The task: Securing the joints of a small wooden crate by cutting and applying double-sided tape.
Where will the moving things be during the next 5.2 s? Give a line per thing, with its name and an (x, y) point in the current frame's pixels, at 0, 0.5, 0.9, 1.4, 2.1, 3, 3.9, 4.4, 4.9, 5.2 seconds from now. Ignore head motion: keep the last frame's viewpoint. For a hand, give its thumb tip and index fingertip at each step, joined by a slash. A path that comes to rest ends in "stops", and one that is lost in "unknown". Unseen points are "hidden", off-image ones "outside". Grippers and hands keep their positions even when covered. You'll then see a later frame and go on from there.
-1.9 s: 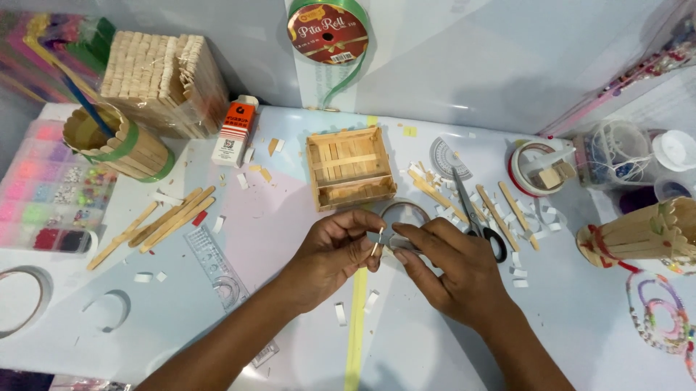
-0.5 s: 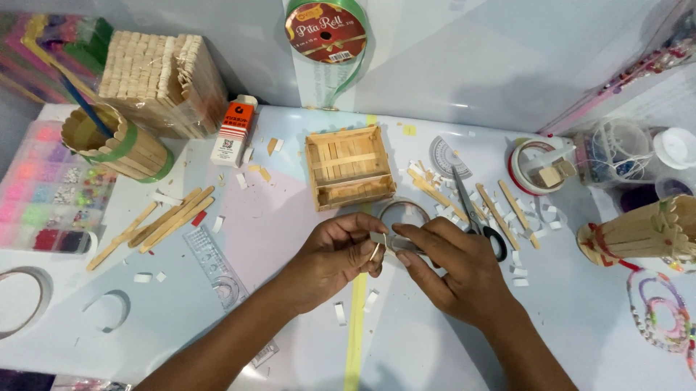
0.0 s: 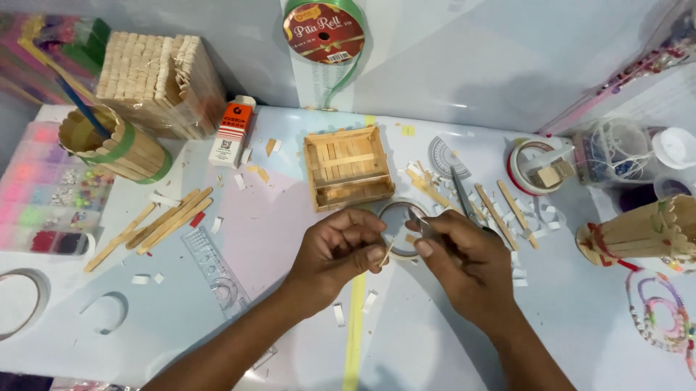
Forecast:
yellow utility knife: (426, 229) (423, 231) (421, 237) (424, 247) (438, 253) (458, 243) (421, 248) (408, 248) stops
small taped wooden piece: (386, 255) (394, 254) (392, 249) (387, 243) (390, 249) (386, 240) (385, 240) (380, 244) stops
left hand: (382, 251)/(382, 233) (392, 254)/(377, 242) (393, 252)/(384, 232) (384, 244)/(388, 236) (380, 249)/(386, 250) (382, 250)/(380, 259) (382, 246)/(387, 248) (373, 244)/(382, 239) stops
right hand: (418, 243)/(414, 231) (403, 244)/(398, 248) (398, 241)/(407, 261) (390, 249)/(388, 241) (403, 251)/(403, 247) (413, 246)/(411, 231) (411, 253)/(398, 218) (400, 253)/(394, 225) (398, 249)/(396, 222) (399, 248)/(397, 220)

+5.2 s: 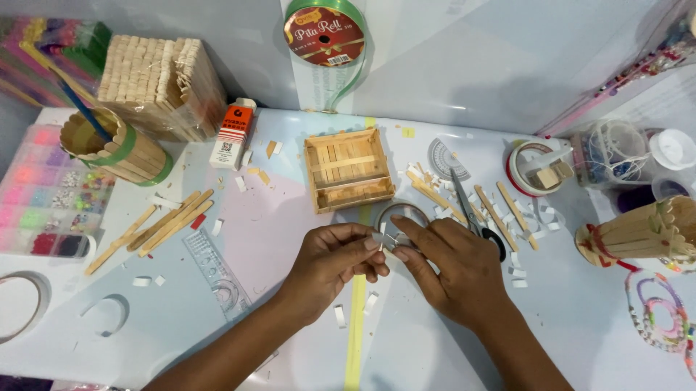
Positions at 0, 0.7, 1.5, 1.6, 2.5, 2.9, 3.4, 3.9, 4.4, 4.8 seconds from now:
yellow utility knife: (408, 248) (418, 242) (418, 243) (421, 240) (431, 242) (444, 230) (430, 203) (446, 204) (446, 216) (429, 207)
small taped wooden piece: (381, 245) (382, 247) (384, 246) (386, 244) (393, 256) (369, 252) stops
left hand: (374, 244)/(381, 243) (380, 247)/(383, 252) (384, 249)/(387, 253) (384, 249)/(385, 257) (389, 260)/(388, 267) (338, 243)/(344, 245) (333, 243)/(337, 236) (333, 253)/(340, 253) (327, 250)/(332, 257) (354, 236)/(364, 239)
right hand: (399, 249)/(396, 221) (407, 244)/(403, 218) (406, 245)/(402, 219) (412, 241)/(407, 214) (399, 247)/(397, 255) (422, 218)/(413, 240) (439, 225)/(431, 198) (449, 225)/(436, 192) (444, 241)/(427, 196) (431, 227)/(417, 212)

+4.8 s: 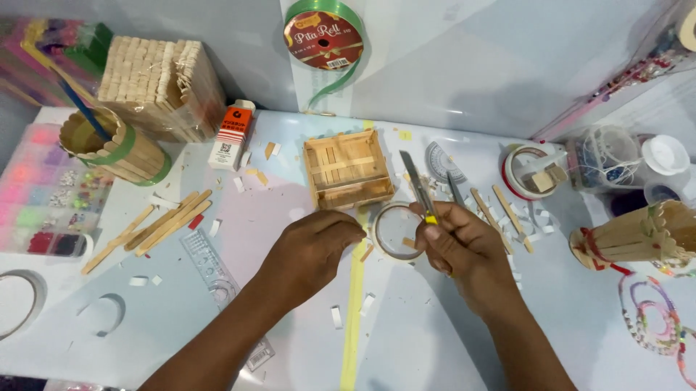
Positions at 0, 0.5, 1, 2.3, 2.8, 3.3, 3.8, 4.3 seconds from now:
yellow utility knife: (426, 209) (412, 230) (414, 234) (430, 248) (407, 260) (408, 256) stops
small taped wooden piece: (364, 231) (382, 243) (380, 243) (386, 262) (369, 264) stops
left hand: (352, 237)/(361, 239) (379, 250)/(378, 237) (377, 248)/(378, 245) (380, 266)/(382, 275) (365, 268)/(370, 268) stops
right hand: (428, 227)/(414, 213) (396, 245)/(400, 263) (399, 245)/(389, 251) (404, 253)/(396, 229) (398, 267)/(400, 230) (398, 262)/(401, 226) stops

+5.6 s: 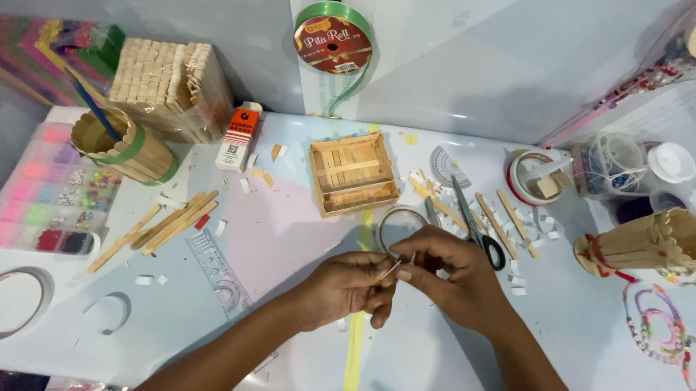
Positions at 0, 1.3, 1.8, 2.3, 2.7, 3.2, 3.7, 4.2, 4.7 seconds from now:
small taped wooden piece: (389, 270) (387, 252) (393, 253) (391, 257) (392, 246) (393, 254) (388, 249) (359, 222) (373, 226)
left hand: (388, 270)/(386, 287) (377, 248)/(378, 266) (390, 258)/(396, 255) (392, 261)/(388, 262) (380, 245)/(375, 253) (388, 254)/(382, 265) (380, 243)/(391, 246) (361, 227)/(372, 217) (370, 239)/(373, 227)
right hand: (400, 268)/(394, 252) (399, 254)/(398, 249) (400, 255)/(398, 257) (399, 259)/(396, 260) (406, 249)/(406, 251) (400, 255)/(403, 261) (396, 257)/(396, 255) (427, 224)/(441, 210) (430, 233)/(440, 215)

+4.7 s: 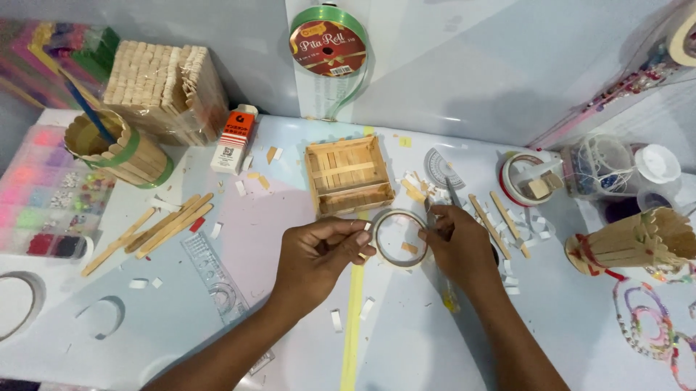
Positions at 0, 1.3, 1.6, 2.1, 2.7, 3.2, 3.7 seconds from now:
small taped wooden piece: (369, 226) (380, 242) (383, 247) (381, 243) stops
metal nail clipper: (432, 220) (388, 245) stops
left hand: (366, 238)/(368, 227) (379, 252)/(383, 242) (382, 255)/(386, 250) (377, 250)/(383, 246) stops
right hand: (425, 233)/(434, 215) (391, 255)/(387, 233) (394, 254)/(389, 236) (399, 259)/(392, 235) (395, 259)/(384, 239) stops

